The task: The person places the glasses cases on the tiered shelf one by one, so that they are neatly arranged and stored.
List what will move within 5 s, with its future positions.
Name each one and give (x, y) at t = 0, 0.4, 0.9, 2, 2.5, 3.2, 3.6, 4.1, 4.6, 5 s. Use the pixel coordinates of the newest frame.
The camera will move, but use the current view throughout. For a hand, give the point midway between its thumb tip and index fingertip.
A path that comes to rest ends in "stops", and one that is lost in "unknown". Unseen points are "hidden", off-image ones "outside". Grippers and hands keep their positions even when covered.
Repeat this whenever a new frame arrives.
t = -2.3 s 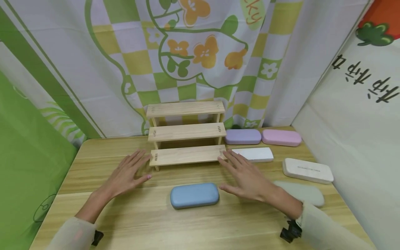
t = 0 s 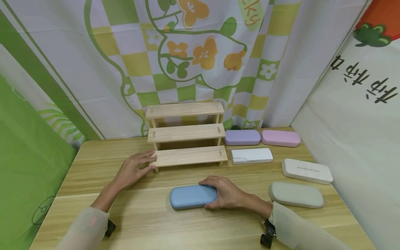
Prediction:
blue glasses case: (194, 197) (195, 196) (195, 190) (191, 159) (185, 147) (179, 131) (173, 126) (169, 118) (166, 114) (164, 111)
right hand: (204, 193) (204, 191) (205, 185) (203, 157) (198, 146) (191, 130) (186, 124) (182, 116) (179, 112) (176, 110)

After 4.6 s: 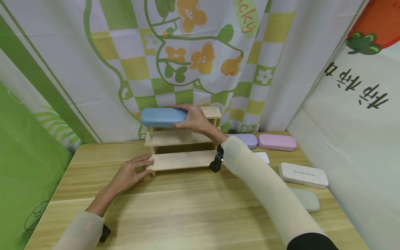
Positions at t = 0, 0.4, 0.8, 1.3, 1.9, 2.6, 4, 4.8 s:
blue glasses case: (164, 117) (162, 115) (160, 113) (160, 112) stops
right hand: (177, 116) (173, 113) (171, 112) (171, 110) (170, 108) (173, 107) (201, 121) (225, 140)

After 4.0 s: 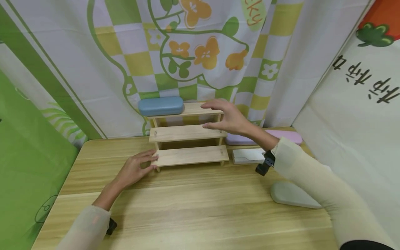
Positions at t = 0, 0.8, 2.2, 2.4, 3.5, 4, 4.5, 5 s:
right hand: (205, 117) (230, 136) (273, 166) (277, 167) (298, 186) (299, 191) stops

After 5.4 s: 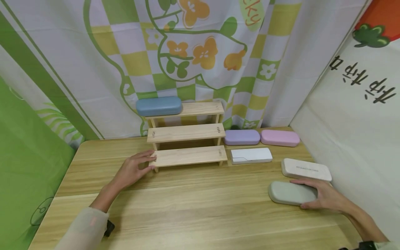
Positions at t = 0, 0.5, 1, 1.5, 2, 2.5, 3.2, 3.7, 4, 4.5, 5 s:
grey-green glasses case: (295, 193) (292, 188) (289, 184) (281, 175) (272, 165) (262, 155) (252, 144) (243, 135) (237, 129) (226, 121) (218, 114)
right hand: (295, 193) (294, 188) (289, 183) (283, 175) (274, 164) (265, 154) (255, 143) (247, 135) (241, 129) (231, 121) (224, 114)

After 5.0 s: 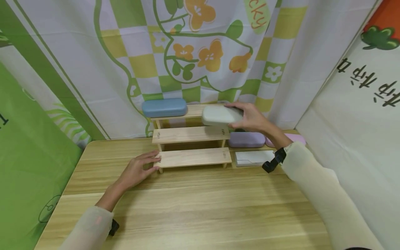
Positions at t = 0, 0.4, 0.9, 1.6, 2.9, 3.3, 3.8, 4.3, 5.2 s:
grey-green glasses case: (223, 115) (219, 112) (214, 110) (212, 109) stops
right hand: (229, 116) (224, 113) (220, 111) (217, 108) (216, 106) (219, 107) (228, 111) (239, 120) (253, 138)

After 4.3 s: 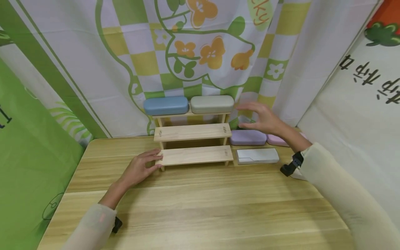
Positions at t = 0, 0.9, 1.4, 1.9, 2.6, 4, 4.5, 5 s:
right hand: (241, 118) (255, 136) (260, 145) (262, 152) (263, 155) (264, 156) (267, 154) (264, 151)

